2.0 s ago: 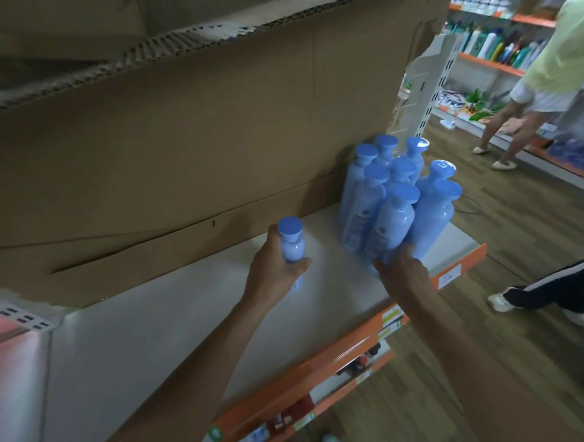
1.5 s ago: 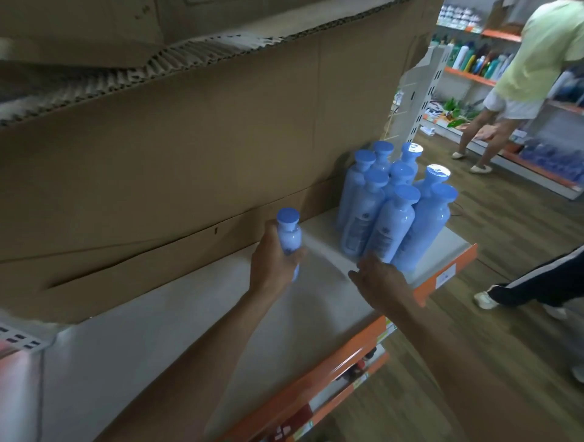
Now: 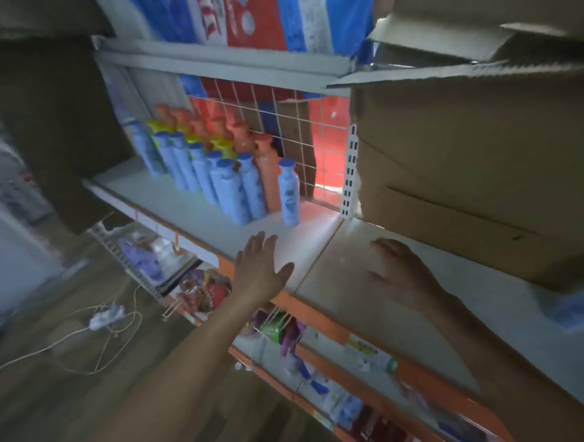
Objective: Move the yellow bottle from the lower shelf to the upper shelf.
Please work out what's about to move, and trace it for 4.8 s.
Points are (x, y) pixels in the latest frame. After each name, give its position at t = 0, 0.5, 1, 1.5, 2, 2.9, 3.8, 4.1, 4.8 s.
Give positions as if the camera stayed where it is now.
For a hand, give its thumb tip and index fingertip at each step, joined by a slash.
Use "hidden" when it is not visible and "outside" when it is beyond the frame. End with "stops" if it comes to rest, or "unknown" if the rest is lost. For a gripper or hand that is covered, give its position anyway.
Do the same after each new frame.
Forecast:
small blue bottle: (234, 193) (234, 193) (234, 193) (235, 198) (242, 207) (462, 291) (552, 272) (551, 272) (558, 271)
small blue bottle: (289, 193) (289, 193) (289, 193) (287, 193) (292, 210) (558, 357) outside outside outside
left hand: (291, 261)/(272, 233) (203, 237)/(187, 213) (239, 188)/(221, 170) (244, 187)/(229, 180) (246, 199)/(234, 193) (475, 294)/(477, 281) outside (577, 288)/(566, 254) (527, 293)/(518, 250)
right hand: (366, 270)/(372, 238) (264, 240)/(279, 211) (282, 208)/(306, 184) (274, 188)/(285, 176) (277, 203)/(287, 200) (544, 332)/(573, 346) outside outside (581, 361)/outside

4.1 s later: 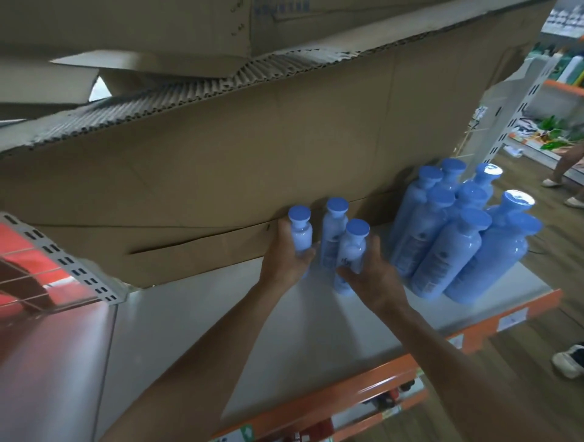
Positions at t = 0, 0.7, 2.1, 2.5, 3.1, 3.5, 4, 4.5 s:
small blue bottle: hidden hidden outside outside outside (150, 325) (302, 276) (319, 255)
small blue bottle: hidden hidden outside outside outside (212, 329) (345, 295) (356, 283)
left hand: (316, 246)/(298, 225) (295, 272)/(272, 239) outside outside outside (144, 316)/(148, 309) (315, 260)/(307, 262) (333, 242)/(322, 232)
right hand: (339, 266)/(362, 245) (345, 298)/(356, 285) outside outside outside (191, 325)/(207, 321) (328, 292)/(353, 271) (343, 268)/(363, 262)

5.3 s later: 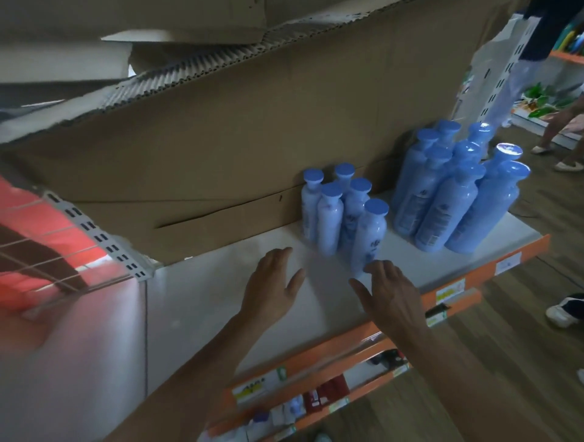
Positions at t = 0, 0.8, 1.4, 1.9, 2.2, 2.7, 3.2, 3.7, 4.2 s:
small blue bottle: outside outside outside outside outside outside (121, 322) (293, 265) (346, 238)
small blue bottle: outside outside outside outside outside outside (175, 318) (334, 273) (393, 262)
left hand: (302, 269)/(290, 248) outside outside outside outside outside (121, 301)/(120, 304) (312, 244)/(299, 258) (366, 223)/(356, 223)
right hand: (353, 285)/(370, 275) (14, 401)/(13, 360) outside outside outside outside (148, 319)/(168, 298) (321, 270)/(342, 250) (383, 254)/(403, 243)

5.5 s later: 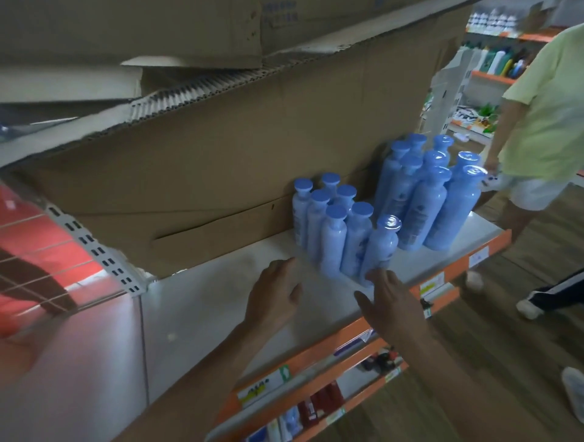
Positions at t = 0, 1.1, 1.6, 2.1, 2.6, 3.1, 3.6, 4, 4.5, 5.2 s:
small blue bottle: outside outside outside outside outside (88, 376) (288, 285) (328, 263) (327, 254) (327, 256)
small blue bottle: outside outside outside outside outside (174, 348) (339, 294) (357, 274) (351, 264) (354, 262)
left hand: (298, 286)/(296, 262) outside outside outside outside (75, 357)/(92, 344) (305, 275)/(295, 269) (341, 249)/(334, 250) (345, 242)/(330, 227) (291, 305)/(277, 269)
right hand: (357, 292)/(368, 278) outside outside outside outside (144, 358)/(164, 332) (325, 289)/(342, 282) (343, 269)/(363, 251) (338, 263)/(367, 238) (313, 317)/(322, 302)

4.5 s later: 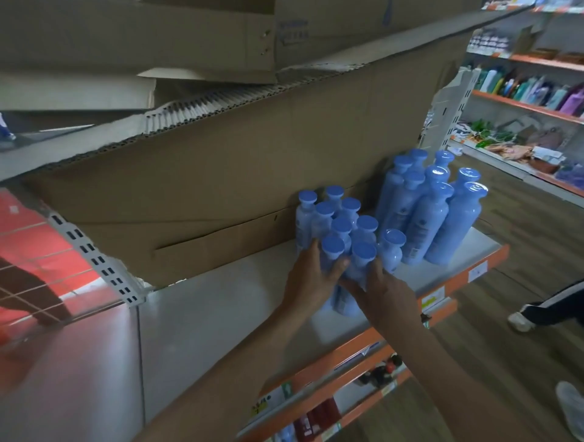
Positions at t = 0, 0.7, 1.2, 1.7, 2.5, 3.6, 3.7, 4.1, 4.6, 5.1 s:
yellow bottle: outside outside outside outside outside (102, 359) (149, 333) (200, 292) (197, 275) (189, 266)
yellow bottle: outside outside outside outside outside (165, 331) (208, 309) (254, 286) (237, 265) (235, 255)
left hand: (350, 256)/(335, 240) (295, 319)/(280, 282) (76, 397)/(39, 364) outside outside (108, 340)/(94, 317) (156, 314)/(143, 297) (212, 284)/(181, 272) (210, 275)/(180, 261) (204, 270)/(173, 253)
right hand: (342, 277)/(371, 251) (317, 331)/(326, 316) (155, 365)/(148, 323) outside outside (130, 327)/(144, 312) (182, 301)/(198, 298) (244, 295)/(252, 286) (217, 274)/(228, 256) (217, 265)/(235, 238)

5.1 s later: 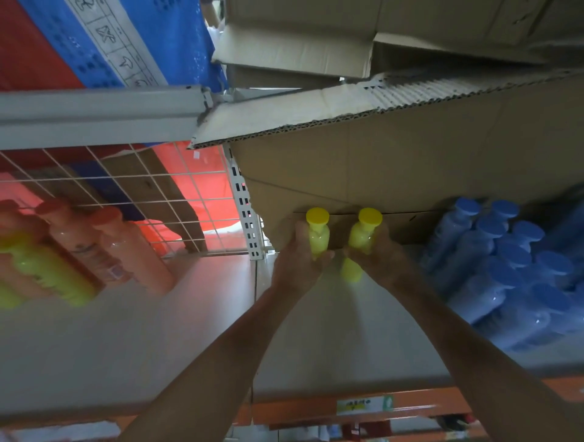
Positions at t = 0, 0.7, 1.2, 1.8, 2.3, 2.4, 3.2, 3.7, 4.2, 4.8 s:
yellow bottle: outside outside outside outside outside outside (20, 338) (190, 316) (319, 294) (332, 283)
yellow bottle: (53, 271) (53, 271) (53, 271) (53, 271) (48, 270) (51, 270) (109, 310) (260, 311) (372, 301) (373, 289)
left hand: (335, 252)/(308, 227) (269, 288)/(250, 262) (93, 315)/(75, 295) outside outside outside (8, 302)/(16, 310) (203, 297)/(198, 301) (349, 278)/(336, 279) (361, 266)/(352, 267)
right hand: (345, 251)/(367, 228) (311, 293)/(310, 268) (129, 316)/(118, 287) outside outside/(5, 225) outside/(13, 228) (47, 289)/(47, 298) (217, 283)/(230, 286) (353, 278)/(359, 280) (358, 294)/(367, 281)

